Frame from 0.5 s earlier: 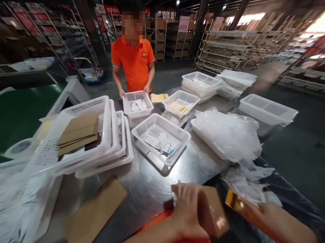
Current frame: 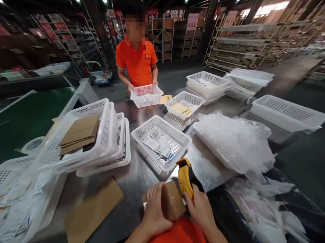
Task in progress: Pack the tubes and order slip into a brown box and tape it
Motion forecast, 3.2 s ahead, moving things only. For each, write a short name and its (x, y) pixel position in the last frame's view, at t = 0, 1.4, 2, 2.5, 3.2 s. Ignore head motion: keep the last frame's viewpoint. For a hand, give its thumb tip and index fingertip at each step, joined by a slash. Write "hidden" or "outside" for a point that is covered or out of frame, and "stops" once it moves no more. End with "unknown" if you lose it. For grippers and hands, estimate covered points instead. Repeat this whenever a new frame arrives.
small brown cardboard box: (167, 201) (157, 184) (157, 176) (152, 188) (142, 163)
yellow and black tape dispenser: (187, 179) (199, 162) stops
left hand: (171, 220)/(163, 184) (142, 164)/(136, 163) (134, 176)/(132, 162) (140, 187)/(133, 177) (126, 198)/(125, 200)
right hand: (186, 191)/(187, 189) (174, 187)/(166, 177) (172, 183)/(169, 171) (167, 178)/(168, 164) (152, 172)/(152, 174)

